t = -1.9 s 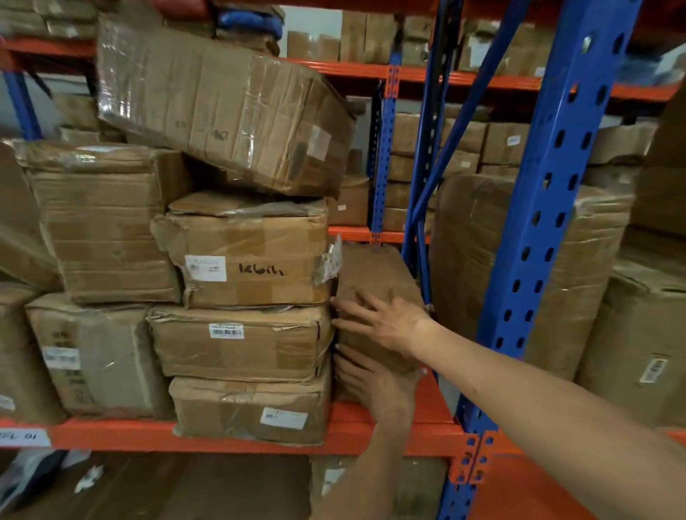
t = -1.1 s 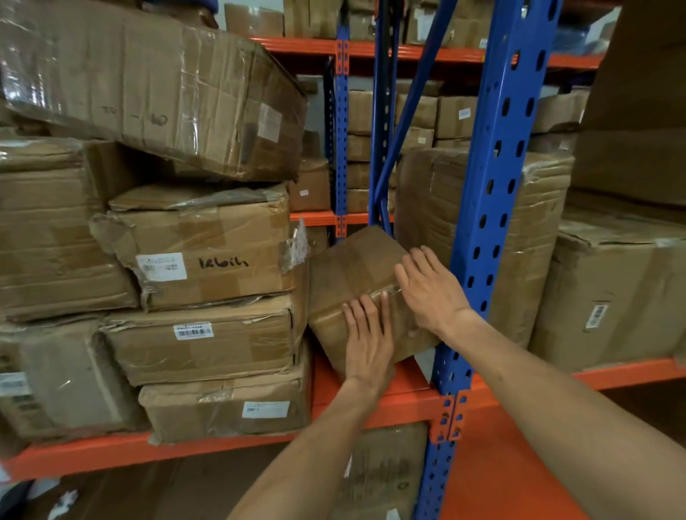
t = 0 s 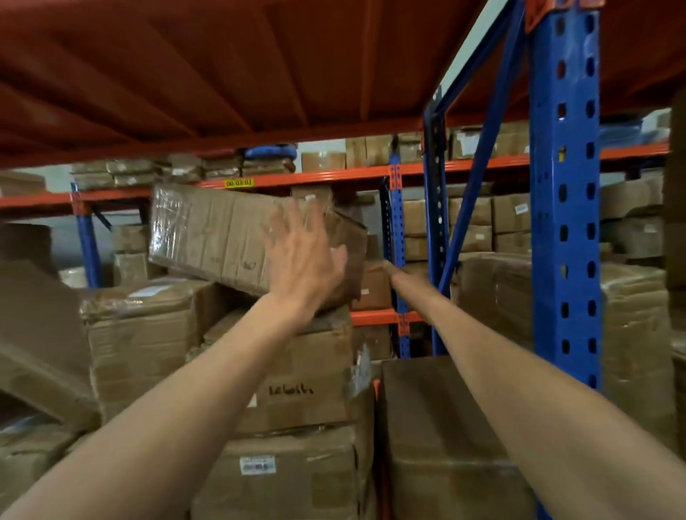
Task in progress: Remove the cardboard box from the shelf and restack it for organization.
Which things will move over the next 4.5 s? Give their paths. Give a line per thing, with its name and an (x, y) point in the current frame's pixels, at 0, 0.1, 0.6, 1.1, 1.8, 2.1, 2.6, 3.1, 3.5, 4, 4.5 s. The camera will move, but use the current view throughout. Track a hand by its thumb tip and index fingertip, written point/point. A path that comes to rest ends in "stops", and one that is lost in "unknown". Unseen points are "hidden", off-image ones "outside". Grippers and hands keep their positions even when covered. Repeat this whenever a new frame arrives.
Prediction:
long glossy taped cardboard box: (249, 241) (258, 245) (271, 246) (359, 257) (444, 376) (430, 380) (438, 386) (432, 411) stops
cardboard box marked 'lebih': (295, 375) (295, 375) (295, 375) (295, 375) (295, 375) (295, 375) (295, 375) (273, 366) (270, 372) (262, 392) (292, 332)
left hand: (342, 248)/(314, 203) (337, 251)/(278, 195) (337, 270)/(248, 233) (374, 278)/(307, 231) (429, 408)/(394, 349) (421, 430)/(390, 387) (427, 445)/(405, 422) (219, 329)/(197, 331) (248, 384)/(246, 367) (246, 471)/(241, 361) (259, 405)/(265, 282)
right hand: (381, 259)/(387, 269) (374, 241)/(372, 254) (355, 215)/(334, 243) (428, 197)/(429, 226) (474, 360)/(511, 304) (486, 431)/(467, 331) (464, 411)/(456, 339) (291, 323)/(336, 326) (300, 332)/(340, 339) (313, 493)/(285, 345) (354, 392)/(300, 280)

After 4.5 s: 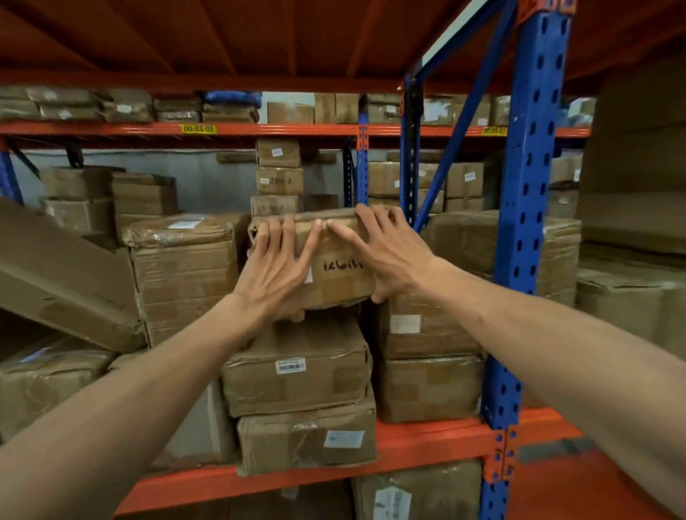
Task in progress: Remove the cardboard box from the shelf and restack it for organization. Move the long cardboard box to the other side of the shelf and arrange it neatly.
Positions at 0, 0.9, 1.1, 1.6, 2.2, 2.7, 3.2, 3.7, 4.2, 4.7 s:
cardboard box marked 'lebih': (327, 261) (434, 245) (433, 245) (429, 240) stops
creased cardboard box: (188, 273) (188, 273) (188, 273) (188, 273) (203, 273) (322, 289) (313, 297) stops
long flat cardboard box: (64, 279) (64, 279) (64, 279) (64, 279) (64, 279) (64, 279) (64, 279) (15, 271) (99, 270) (175, 216)
left hand: (299, 318)/(309, 217) (412, 294)/(427, 211) (411, 290)/(425, 214) (256, 305)/(138, 294) (249, 323)/(157, 275) (297, 348)/(327, 272) (281, 323)/(285, 260) (133, 304)/(24, 314) (28, 271)/(41, 272) (71, 212)/(117, 222)
right hand: (375, 305)/(335, 218) (469, 286)/(449, 206) (461, 286)/(446, 205) (300, 260)/(244, 209) (243, 269)/(147, 249) (352, 350)/(348, 258) (329, 311)/(342, 255) (158, 295)/(172, 274) (127, 270)/(142, 283) (183, 202)/(188, 203)

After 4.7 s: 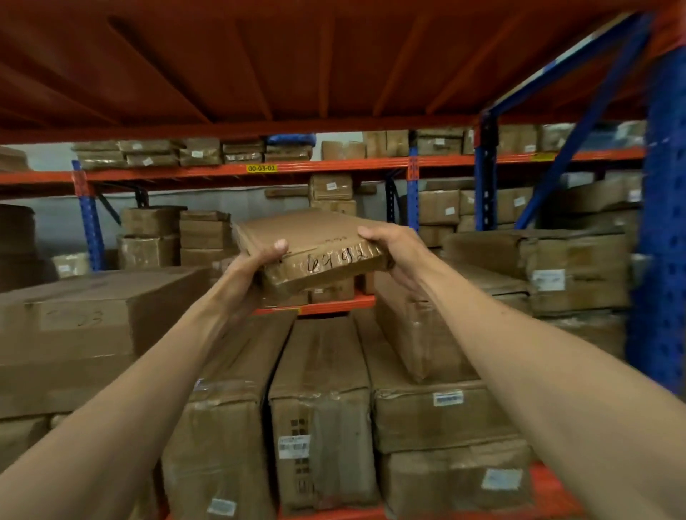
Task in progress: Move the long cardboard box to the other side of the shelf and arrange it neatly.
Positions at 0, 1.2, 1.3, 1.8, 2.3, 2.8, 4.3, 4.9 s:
long flat cardboard box: (311, 249) (453, 261) (450, 261) (413, 255) stops
wide cardboard box marked '3503': (86, 338) (86, 338) (86, 338) (65, 341) (54, 345) (17, 336) (298, 333) (281, 333)
left hand: (293, 249)/(298, 257) (465, 274)/(421, 244) (455, 280)/(415, 252) (102, 300)/(42, 310) outside outside (230, 279)/(245, 295) (232, 289)/(243, 305)
right hand: (358, 236)/(354, 237) (513, 253)/(527, 242) (512, 250)/(530, 245) (233, 288)/(255, 254) (91, 316)/(158, 321) (103, 277)/(126, 307) (345, 284)/(356, 280) (344, 281)/(359, 284)

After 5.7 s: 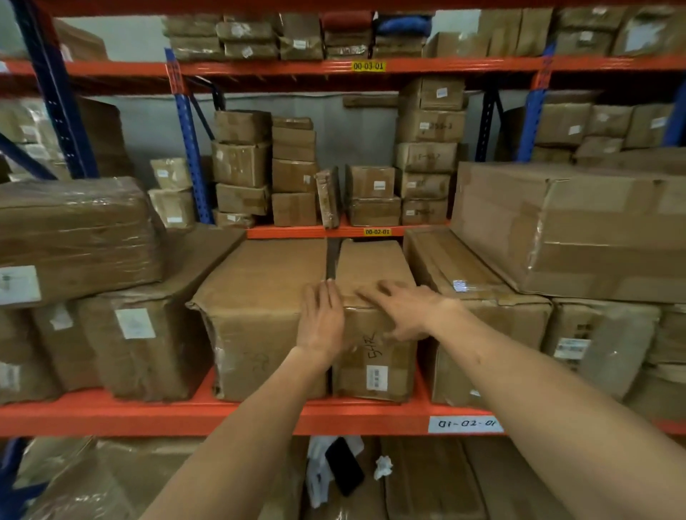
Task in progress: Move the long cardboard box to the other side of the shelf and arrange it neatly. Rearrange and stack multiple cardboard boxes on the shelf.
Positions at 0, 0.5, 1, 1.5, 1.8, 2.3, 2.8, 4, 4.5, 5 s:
cardboard box marked '5472': (373, 322) (385, 317) (382, 305) (374, 300) (380, 305) (361, 302) (359, 277) (556, 72) (576, 116) (589, 115)
left hand: (356, 342)/(329, 281) (412, 388)/(335, 341) (417, 353)/(335, 319) (394, 367)/(331, 308) (388, 383)/(328, 322) (386, 385)/(341, 307) (371, 334)/(346, 244) (501, 157)/(573, 13) (513, 180)/(537, 82) (213, 281)/(197, 290)
right hand: (385, 334)/(359, 285) (377, 314)/(361, 276) (399, 300)/(335, 272) (378, 300)/(342, 280) (382, 316)/(344, 299) (397, 312)/(353, 277) (413, 296)/(360, 225) (578, 146)/outside (567, 177)/(608, 51) (275, 340)/(289, 271)

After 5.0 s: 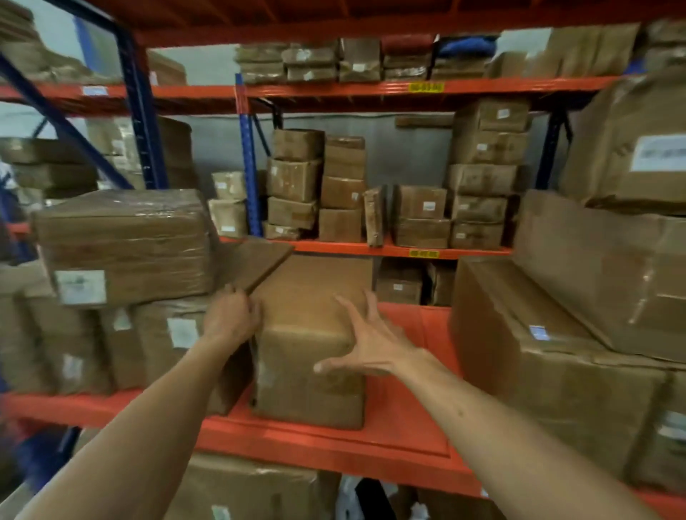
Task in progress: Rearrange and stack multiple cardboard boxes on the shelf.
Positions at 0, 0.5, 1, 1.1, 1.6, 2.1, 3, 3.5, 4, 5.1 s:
cardboard box marked '5472': (632, 145) (632, 145) (632, 145) (632, 145) (632, 145) outside (542, 169) (491, 192) (493, 253) (494, 253)
cardboard box marked '1028': (311, 338) (332, 332) (421, 340) (422, 347) (424, 353) (441, 379) stops
left hand: (260, 299)/(243, 305) (308, 291)/(293, 287) (500, 342)/(480, 351) (486, 329)/(472, 337) (396, 306)/(370, 303) (652, 52)/(685, 120) (484, 111)/(508, 144) (426, 155)/(469, 175) (428, 201)/(457, 222) (256, 256)/(252, 275)
right hand: (317, 370)/(337, 295) (354, 342)/(378, 312) (473, 408)/(492, 389) (478, 390)/(500, 352) (469, 354)/(474, 330) outside (646, 74)/(602, 114) (583, 103)/(568, 144) (573, 198)/(561, 233) (379, 227)/(386, 214)

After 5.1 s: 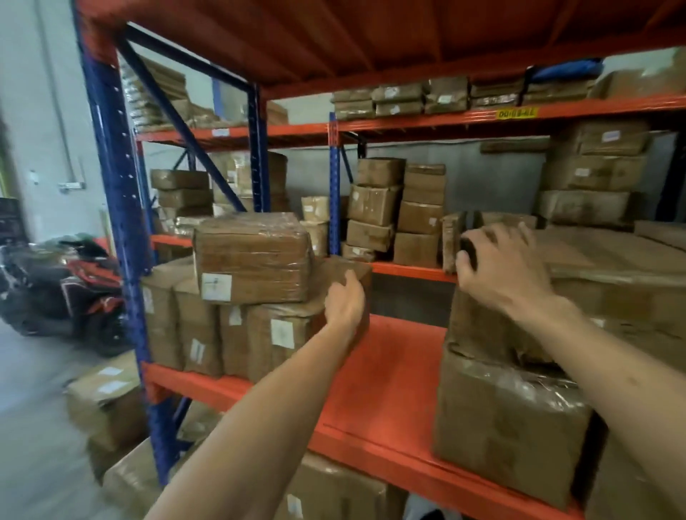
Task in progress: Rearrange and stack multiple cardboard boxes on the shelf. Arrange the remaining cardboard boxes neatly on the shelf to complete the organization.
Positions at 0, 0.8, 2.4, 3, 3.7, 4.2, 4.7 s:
plastic-wrapped cardboard box: (254, 259) (243, 257) (395, 343) (378, 343) (354, 323) stops
cardboard box with square white label: (289, 332) (289, 332) (289, 332) (295, 322) (309, 331) (328, 325) (325, 319)
left hand: (348, 272)/(341, 289) (196, 228)/(226, 264) (422, 314)/(385, 296) (324, 273)/(323, 265) (313, 388)/(241, 369) (305, 403)/(272, 340) (297, 397)/(291, 320)
right hand: (463, 254)/(470, 242) (276, 214)/(302, 234) (425, 395)/(413, 401) (359, 286)/(390, 284) (291, 336)/(244, 315) (318, 353)/(294, 301) (314, 310)/(283, 290)

